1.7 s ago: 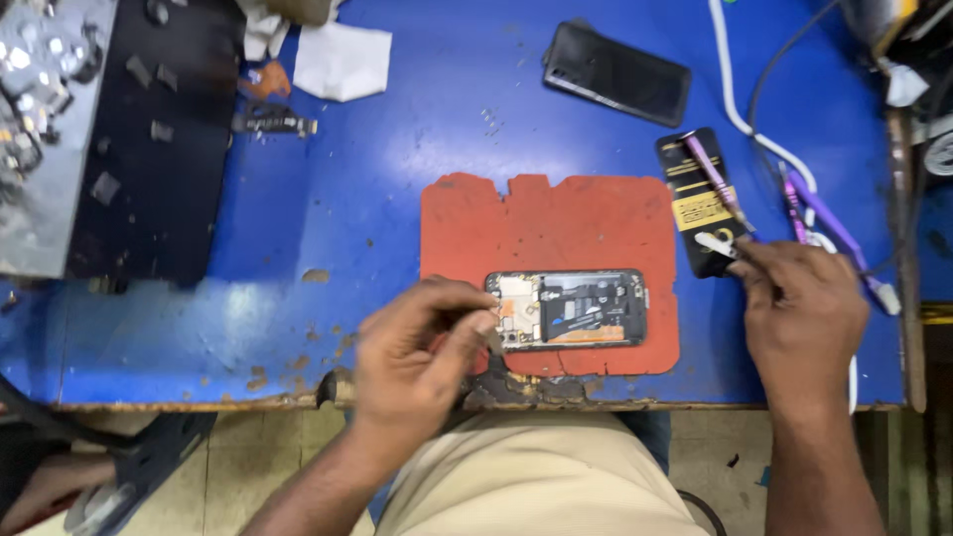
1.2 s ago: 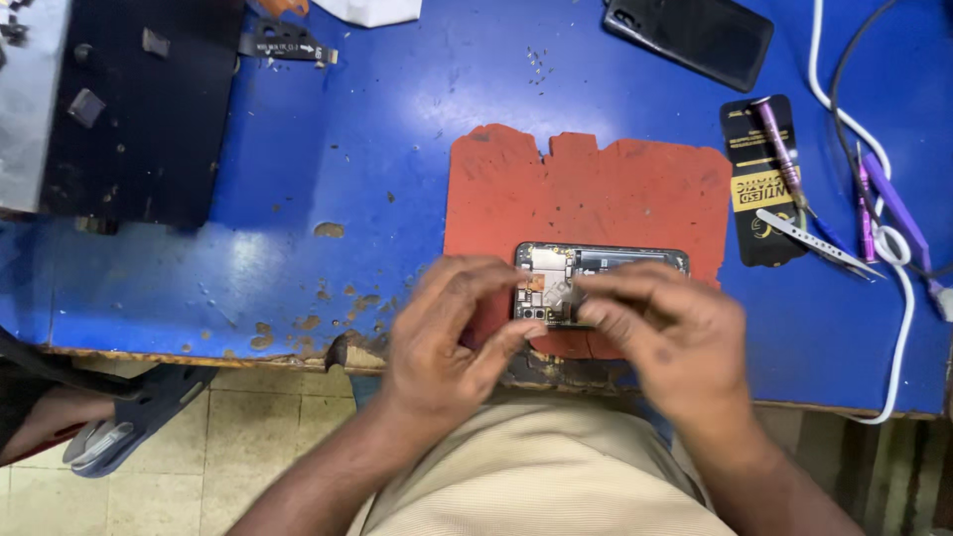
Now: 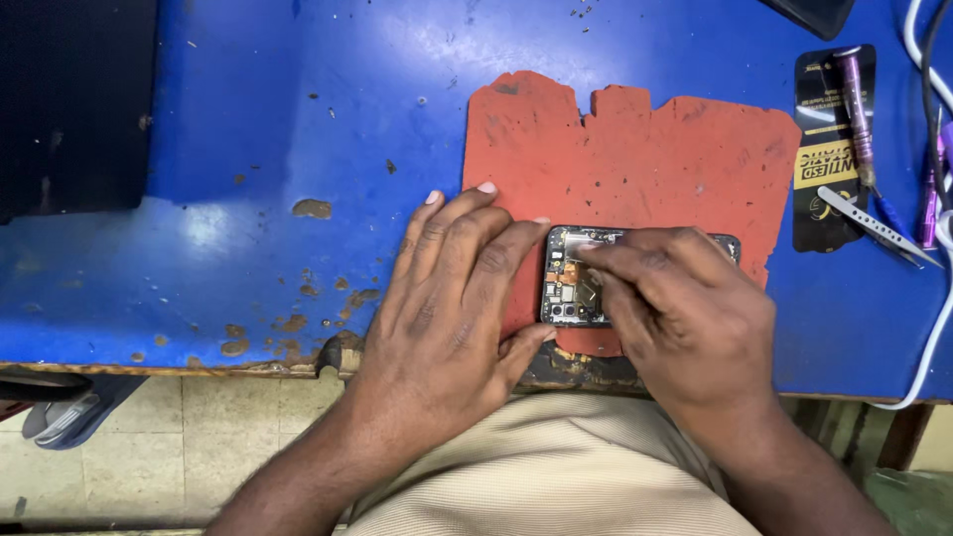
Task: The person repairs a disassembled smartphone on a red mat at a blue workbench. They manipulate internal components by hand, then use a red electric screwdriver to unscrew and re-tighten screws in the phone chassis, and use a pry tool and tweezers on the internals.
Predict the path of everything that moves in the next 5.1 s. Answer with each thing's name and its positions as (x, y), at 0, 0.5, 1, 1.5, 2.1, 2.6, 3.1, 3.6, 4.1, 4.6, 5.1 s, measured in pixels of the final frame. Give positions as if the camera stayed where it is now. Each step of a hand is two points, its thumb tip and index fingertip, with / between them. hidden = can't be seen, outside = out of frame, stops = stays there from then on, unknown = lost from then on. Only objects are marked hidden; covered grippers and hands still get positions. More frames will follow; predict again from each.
opened smartphone with exposed internals: (596, 274) (596, 274) (596, 274) (596, 274) (596, 274) (596, 274) (596, 274) (596, 274) (596, 274) (635, 252) (637, 254)
thin toothpick-like pick: (584, 265) (609, 262) (594, 274) hidden hidden hidden hidden hidden hidden hidden hidden
left hand: (547, 333)/(533, 219) (545, 347)/(532, 285) (545, 348)/(532, 293) (541, 349)/(513, 315) (537, 342)/(510, 314) (536, 338)/(510, 311) (534, 337)/(512, 313) (532, 335)/(510, 312) (538, 331)/(527, 265) (535, 332)/(540, 236) (532, 326)/(543, 226)
right hand: (607, 274)/(597, 244) (585, 256)/(590, 238) (579, 273)/(576, 253) (577, 277)/(574, 260) (572, 289)/(574, 269) (571, 293)/(572, 277) (571, 294)/(573, 276) (574, 299)/(573, 275) (571, 303)/(577, 276) (575, 304)/(578, 282) (568, 311)/(572, 292)

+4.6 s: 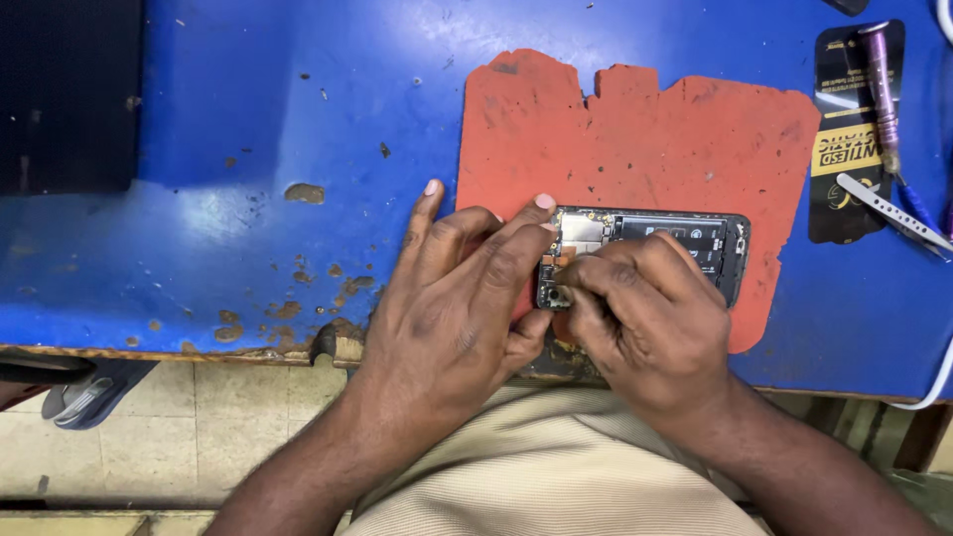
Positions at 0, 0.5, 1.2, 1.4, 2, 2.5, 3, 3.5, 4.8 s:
opened smartphone with exposed internals: (640, 238) (643, 242) (643, 245) (635, 260) (621, 272) (624, 277) (624, 280) stops
left hand: (535, 319)/(540, 219) (533, 313)/(544, 208) (536, 308)/(554, 207) (535, 312)/(557, 201) (545, 252)/(556, 195) (603, 402)/(600, 297) (601, 402)/(597, 303) stops
right hand: (577, 292)/(580, 268) (570, 299)/(574, 279) (572, 333)/(578, 297) (674, 254)/(684, 241) (704, 288)/(710, 275) (623, 180)/(626, 163) (621, 192)/(618, 179) stops

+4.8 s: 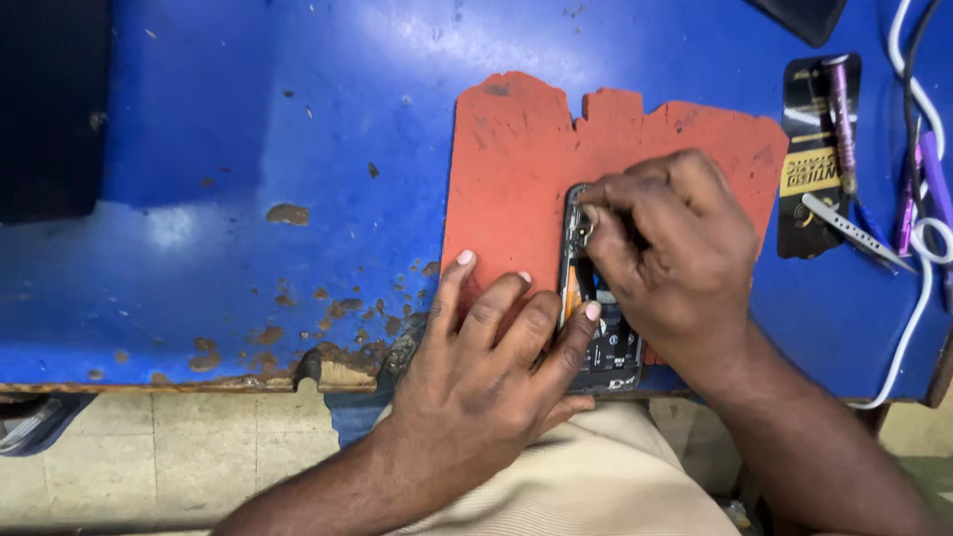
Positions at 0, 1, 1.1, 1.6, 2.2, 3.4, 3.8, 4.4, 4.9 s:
opened smartphone with exposed internals: (600, 290) (600, 291) (596, 292) (594, 290) (592, 289) (609, 255) (604, 253) (605, 223) (609, 231)
left hand: (582, 411)/(579, 316) (580, 411)/(583, 311) (581, 408)/(579, 314) (580, 411)/(580, 314) (577, 411)/(580, 311) (576, 405)/(573, 337) (566, 397)/(567, 335) (541, 366)/(580, 320) (540, 377)/(578, 322)
right hand: (599, 206)/(600, 195) (599, 217)/(598, 203) (598, 235)/(594, 215) (596, 240)/(593, 224) (592, 233)/(595, 217) (591, 289)/(588, 270) (583, 309)/(584, 284) (592, 251)/(592, 222) (596, 249)/(594, 235)

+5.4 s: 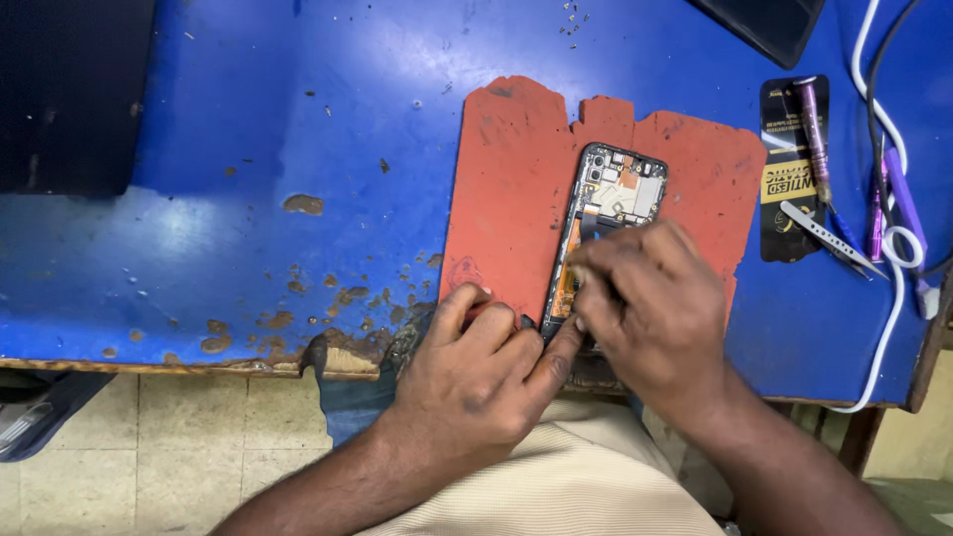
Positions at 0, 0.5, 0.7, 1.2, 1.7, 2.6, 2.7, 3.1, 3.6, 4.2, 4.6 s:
left hand: (535, 376)/(570, 321) (543, 374)/(554, 343) stops
right hand: (584, 271)/(584, 253) (583, 291)/(577, 272) (587, 270)/(588, 259) (585, 275)/(586, 261) (580, 302)/(581, 290) (586, 295)/(585, 282) (583, 305)/(580, 290) (590, 295)/(587, 281) (579, 309)/(577, 296) (582, 311)/(580, 296) (587, 308)/(584, 293)

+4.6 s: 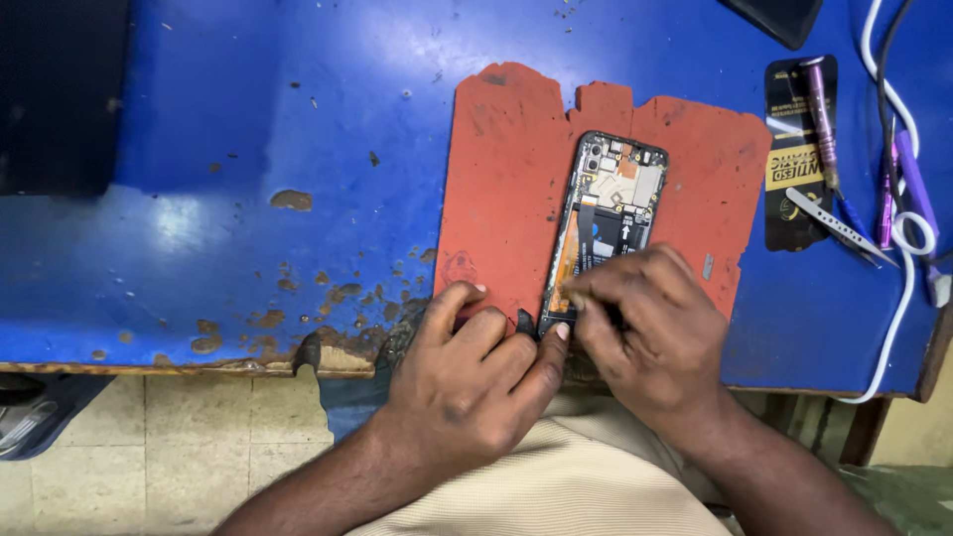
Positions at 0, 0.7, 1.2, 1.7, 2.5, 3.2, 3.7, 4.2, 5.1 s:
left hand: (542, 359)/(550, 338) (536, 358)/(552, 329) (552, 328)/(534, 270) (513, 295)/(518, 276) (551, 346)/(542, 202) (551, 352)/(541, 210) (548, 355)/(547, 215) (547, 353)/(555, 222) (545, 349)/(547, 215)
right hand: (586, 300)/(582, 285) (571, 306)/(571, 291) (592, 285)/(592, 265) (592, 280)/(595, 260) (577, 306)/(577, 288) (586, 295)/(587, 276) (578, 308)/(577, 293) (573, 325)/(573, 306) (574, 343)/(568, 323)

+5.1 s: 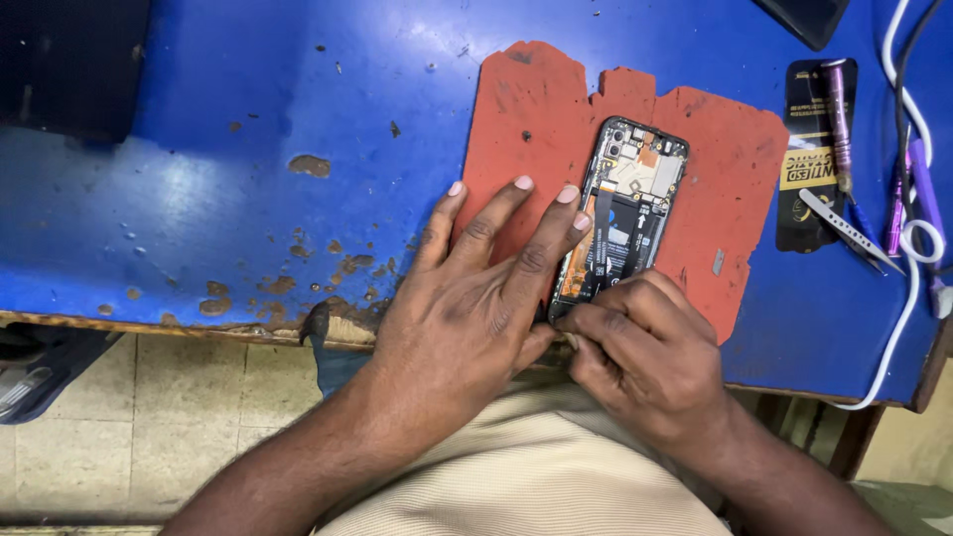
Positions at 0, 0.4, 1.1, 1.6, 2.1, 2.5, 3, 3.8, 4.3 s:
opened smartphone with exposed internals: (619, 225) (619, 225) (617, 228) (607, 225) (621, 277) (612, 277) (629, 274) stops
thin toothpick-like pick: hidden hidden (642, 288) (663, 299) (682, 308) (674, 316) (692, 285) hidden hidden
left hand: (549, 340)/(563, 201) (551, 340)/(569, 201) (548, 344)/(566, 234) (564, 305)/(548, 201) (474, 303)/(545, 188) (454, 220)/(476, 185) (434, 172)/(412, 151) (504, 351)/(537, 299) (511, 354)/(538, 307)
right hand: (578, 336)/(575, 315) (583, 340)/(576, 314) (657, 290)/(663, 279) (649, 320)/(647, 309) (703, 311)/(707, 301) (689, 317)/(695, 307) (700, 293)/(715, 278) (563, 271)/(564, 247) (578, 263)/(576, 240)

